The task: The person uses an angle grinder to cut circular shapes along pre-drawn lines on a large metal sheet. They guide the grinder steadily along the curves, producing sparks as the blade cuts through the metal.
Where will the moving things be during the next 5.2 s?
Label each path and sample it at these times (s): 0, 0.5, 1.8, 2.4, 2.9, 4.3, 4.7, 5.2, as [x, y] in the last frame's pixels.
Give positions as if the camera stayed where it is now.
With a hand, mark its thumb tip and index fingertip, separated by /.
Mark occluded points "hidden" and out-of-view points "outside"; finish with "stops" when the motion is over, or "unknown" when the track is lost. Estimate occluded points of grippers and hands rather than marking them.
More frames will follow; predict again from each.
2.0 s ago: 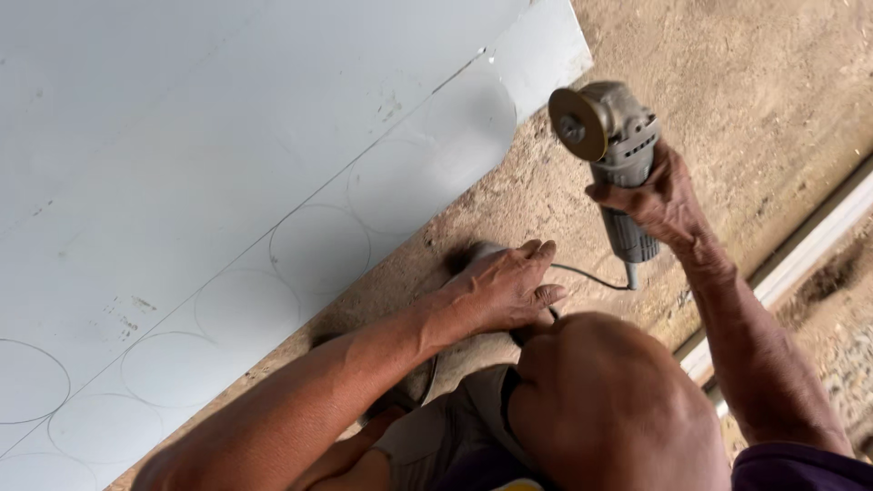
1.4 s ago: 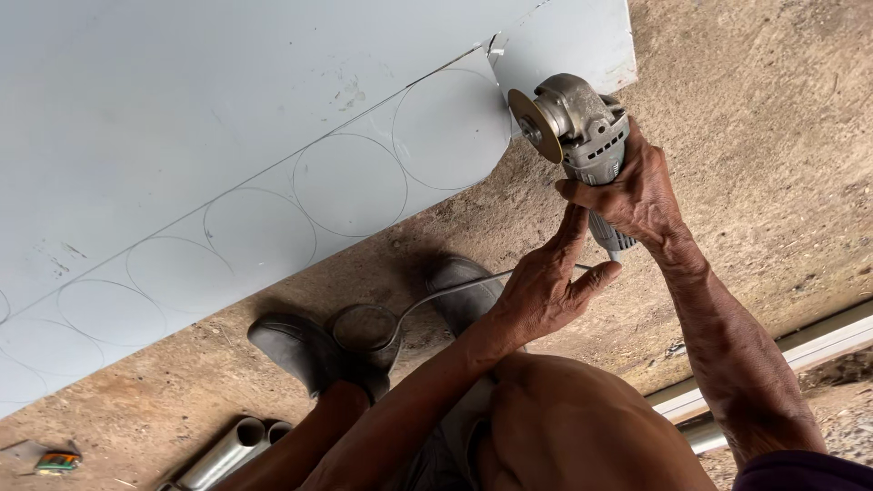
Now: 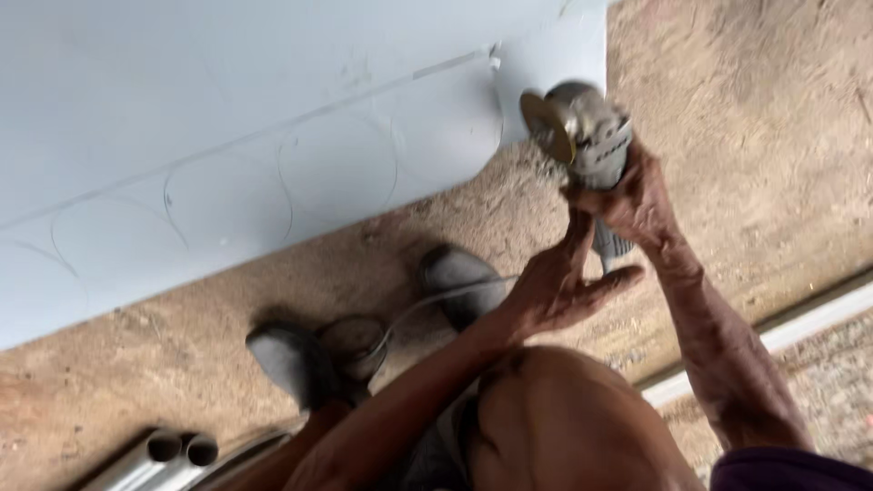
grey corded angle grinder: [595, 150] [576, 140] [570, 136] [568, 136] [571, 131] [571, 125] stops
left hand: [640, 278]/[588, 189] [623, 253]/[572, 177] [624, 244]/[561, 174] [628, 242]/[562, 175] [634, 238]/[565, 172] [639, 232]/[567, 165] stops
right hand: [568, 192]/[591, 138] [547, 179]/[574, 120] [546, 177]/[567, 121] [543, 179]/[565, 125] [544, 177]/[566, 124] [548, 170]/[569, 115] stops

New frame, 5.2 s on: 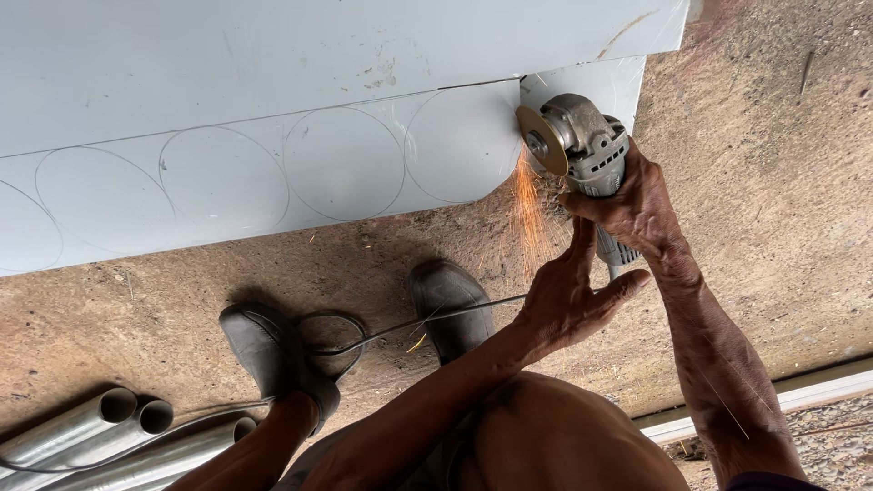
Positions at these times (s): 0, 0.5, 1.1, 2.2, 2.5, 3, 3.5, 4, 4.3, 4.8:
grey corded angle grinder: [593, 160] [597, 153] [597, 151] [599, 144] [627, 146] [724, 160] [621, 150] [606, 143] [607, 134] [606, 149]
left hand: [644, 281]/[580, 201] [652, 276]/[585, 194] [656, 274]/[591, 193] [669, 273]/[603, 186] [656, 291]/[605, 195] [744, 359]/[697, 214] [669, 288]/[604, 194] [659, 272]/[596, 188] [660, 270]/[596, 190] [668, 273]/[596, 197]
right hand: [563, 200]/[590, 146] [569, 195]/[589, 142] [569, 194]/[596, 134] [572, 189]/[598, 131] [599, 192]/[614, 158] [674, 188]/[682, 179] [590, 187]/[624, 125] [579, 188]/[606, 125] [579, 181]/[610, 116] [579, 195]/[609, 133]

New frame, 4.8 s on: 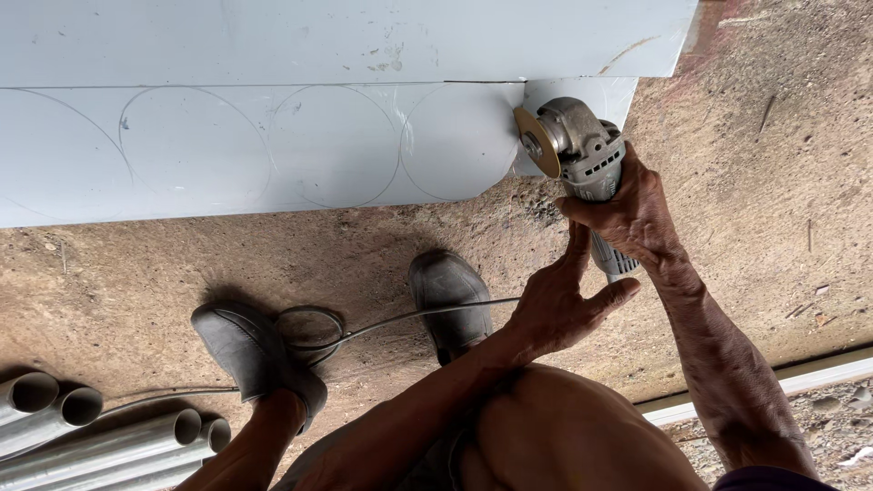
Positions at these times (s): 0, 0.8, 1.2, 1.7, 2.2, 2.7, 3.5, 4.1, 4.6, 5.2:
grey corded angle grinder: [589, 164] [590, 159] [592, 148] [590, 150] [592, 144] [598, 136] stops
left hand: [638, 287]/[574, 208] [643, 282]/[577, 197] [642, 280]/[578, 195] [648, 281]/[578, 197] [650, 278]/[580, 193] [653, 278]/[578, 189] [660, 275]/[584, 188] [668, 275]/[586, 180] stops
right hand: [558, 205]/[592, 148] [560, 201]/[589, 147] [562, 191]/[592, 133] [562, 192]/[589, 141] [566, 190]/[584, 135] [567, 185]/[584, 138] [570, 186]/[591, 125] [572, 185]/[590, 126] [566, 186]/[585, 131] [568, 183]/[589, 121]

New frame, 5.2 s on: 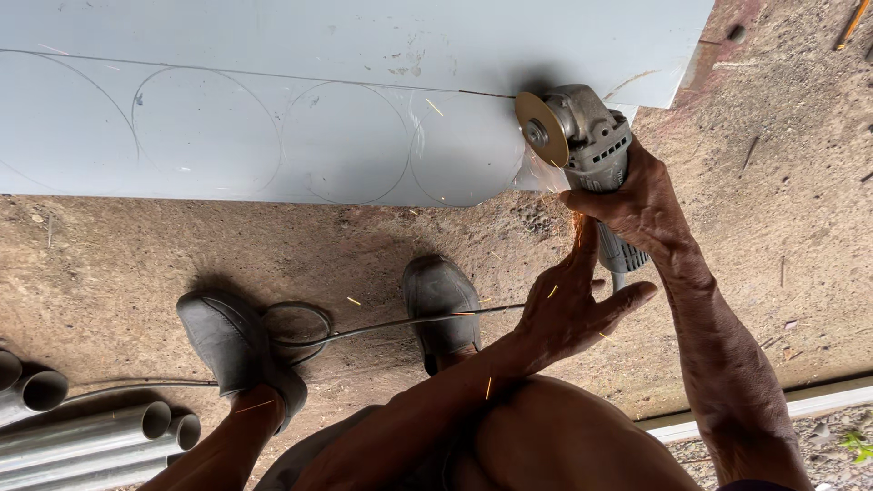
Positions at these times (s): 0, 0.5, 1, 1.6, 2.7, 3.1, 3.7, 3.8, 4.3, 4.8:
grey corded angle grinder: [596, 153] [597, 153] [598, 147] [600, 143] [600, 138] [606, 134] [661, 101] [649, 103] [621, 117] [614, 114]
left hand: [655, 293]/[588, 203] [657, 305]/[603, 211] [658, 294]/[584, 197] [666, 287]/[591, 191] [671, 281]/[596, 188] [665, 289]/[597, 188] [691, 272]/[656, 173] [682, 262]/[624, 174] [684, 262]/[616, 172] [683, 258]/[609, 171]
right hand: [566, 201]/[590, 145] [567, 202]/[587, 146] [572, 196]/[589, 149] [574, 191]/[595, 137] [574, 186]/[596, 116] [583, 175]/[605, 115] [625, 161]/[643, 104] [616, 164]/[632, 108] [602, 170]/[626, 96] [593, 171]/[617, 103]

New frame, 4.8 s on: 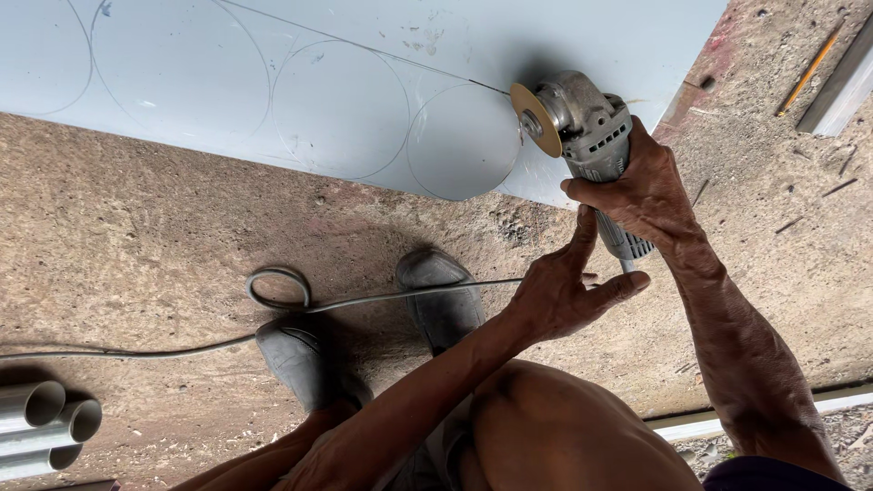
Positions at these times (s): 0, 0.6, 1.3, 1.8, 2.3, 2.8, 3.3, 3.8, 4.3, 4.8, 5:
grey corded angle grinder: [596, 142] [599, 142] [599, 142] [602, 139] [603, 137] [603, 130] [603, 129] [606, 123] stops
left hand: [646, 282]/[583, 194] [647, 286]/[583, 200] [654, 288]/[591, 198] [662, 282]/[592, 195] [661, 283]/[590, 199] [667, 276]/[593, 192] [674, 279]/[600, 193] [679, 272]/[601, 180] [693, 270]/[606, 179] [689, 263]/[601, 174] [697, 262]/[611, 173]
right hand: [570, 192]/[598, 132] [572, 193]/[597, 136] [575, 193]/[599, 133] [578, 192]/[602, 123] [577, 188]/[604, 120] [580, 182]/[603, 112] [579, 182]/[606, 111] [585, 177]/[611, 106] [586, 175]/[610, 102] [585, 167]/[610, 94] [590, 172]/[615, 102]

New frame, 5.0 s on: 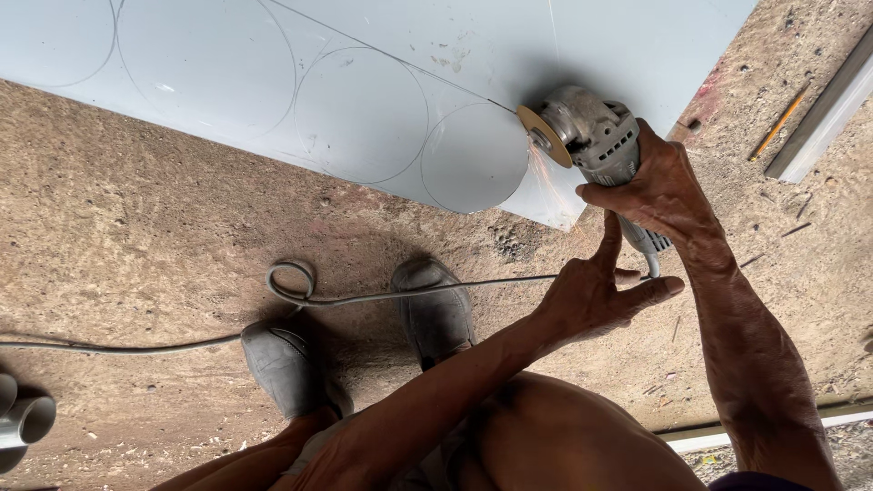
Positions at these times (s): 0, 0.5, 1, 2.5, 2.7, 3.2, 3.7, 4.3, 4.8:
grey corded angle grinder: [606, 147] [612, 147] [609, 143] [609, 136] [611, 134] [618, 127] [618, 126] [615, 129] [614, 137]
left hand: [684, 289]/[604, 199] [690, 293]/[611, 202] [688, 290]/[607, 201] [693, 286]/[613, 193] [696, 285]/[616, 193] [711, 279]/[622, 184] [710, 274]/[625, 182] [707, 278]/[618, 186] [699, 293]/[621, 195]
right hand: [584, 197]/[611, 134] [594, 195]/[622, 138] [591, 193]/[620, 134] [595, 183]/[627, 125] [600, 184]/[631, 125] [608, 179]/[638, 112] [610, 180]/[637, 112] [605, 182]/[633, 114] [602, 183]/[629, 123]

